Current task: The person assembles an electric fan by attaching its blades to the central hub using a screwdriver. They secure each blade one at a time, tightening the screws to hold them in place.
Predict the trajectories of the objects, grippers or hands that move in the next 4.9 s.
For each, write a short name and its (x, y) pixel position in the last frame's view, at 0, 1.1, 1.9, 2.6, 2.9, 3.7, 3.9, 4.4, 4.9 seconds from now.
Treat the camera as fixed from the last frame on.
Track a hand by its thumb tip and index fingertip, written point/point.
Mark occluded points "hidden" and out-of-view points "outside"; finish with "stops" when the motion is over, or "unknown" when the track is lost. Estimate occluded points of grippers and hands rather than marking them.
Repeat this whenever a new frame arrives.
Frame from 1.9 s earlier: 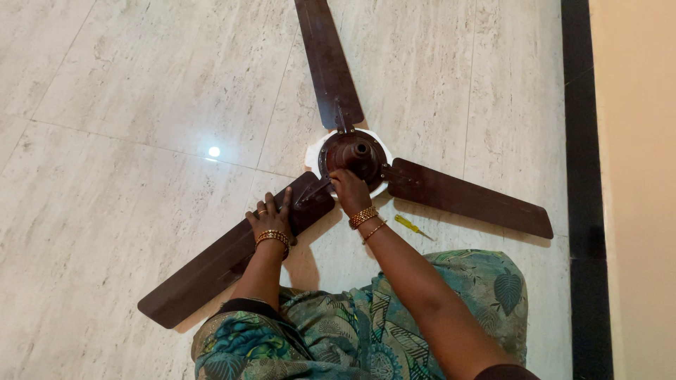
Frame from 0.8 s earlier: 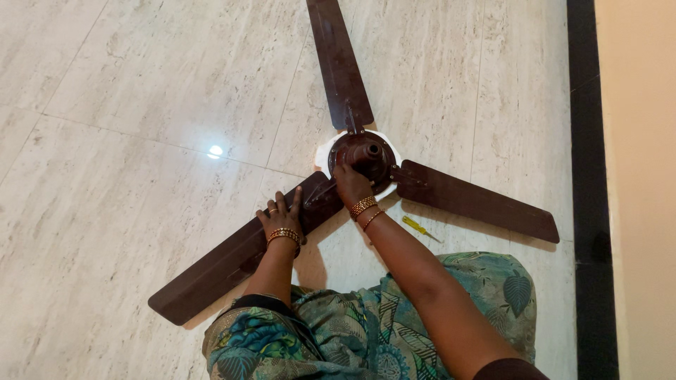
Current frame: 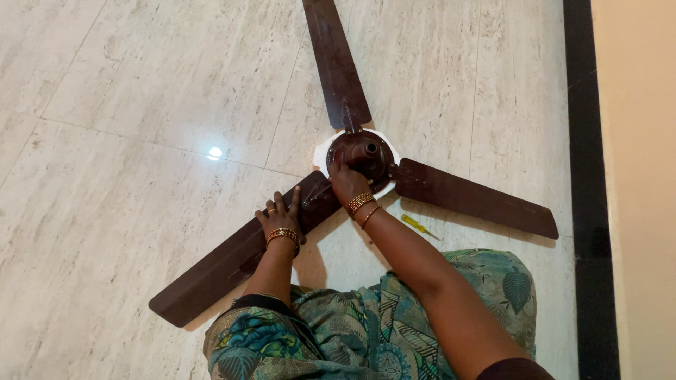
right hand: (333, 177)/(338, 173) (335, 175)/(336, 172) (335, 177)/(334, 171) (335, 177)/(337, 175) (335, 178)/(335, 172) (369, 244)/(374, 231) (372, 241)/(369, 233) (358, 220)/(356, 219) (345, 185)/(344, 179)

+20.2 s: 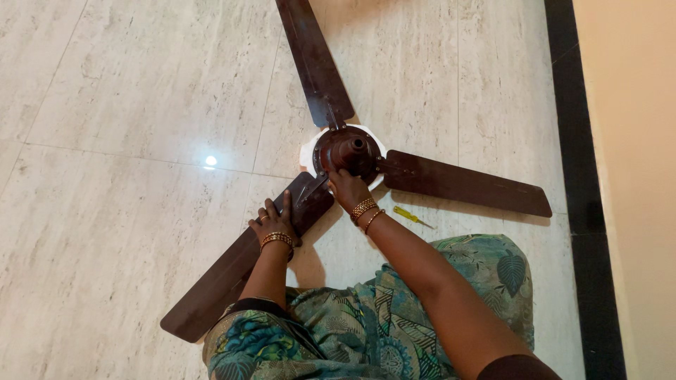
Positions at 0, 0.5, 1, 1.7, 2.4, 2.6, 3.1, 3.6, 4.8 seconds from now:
yellow screwdriver: (411, 216) (411, 216) (393, 212) (365, 206) (350, 183) (348, 181) (342, 182) (335, 184) (328, 178)
right hand: (328, 184)/(332, 177) (330, 190)/(333, 178) (393, 196)/(395, 196) (362, 207)/(362, 194) (351, 188)/(349, 175) (347, 186)/(350, 172) (339, 188)/(344, 174) (334, 186)/(331, 178) (330, 183)/(325, 175)

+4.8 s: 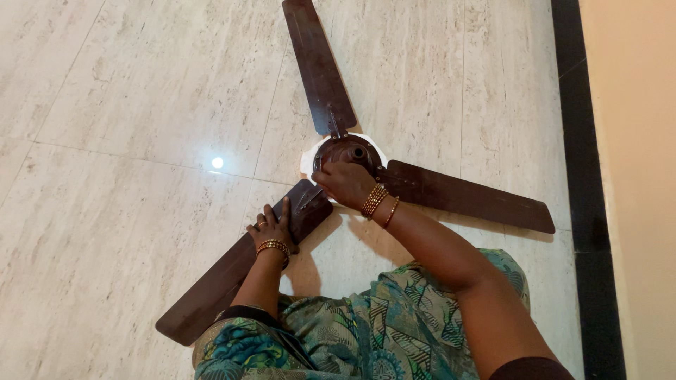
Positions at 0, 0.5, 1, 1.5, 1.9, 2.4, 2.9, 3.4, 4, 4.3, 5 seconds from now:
yellow screwdriver: (320, 183) (324, 184) (323, 184) (327, 184) stops
right hand: (323, 188)/(319, 179) (327, 189)/(332, 180) (318, 185)/(323, 180) (321, 182)/(324, 171) (327, 182)/(323, 174) (325, 176)/(326, 167) (330, 180)/(341, 171) (330, 172)/(334, 170) (332, 168)/(337, 163) (333, 180)/(331, 173) (329, 180)/(335, 178)

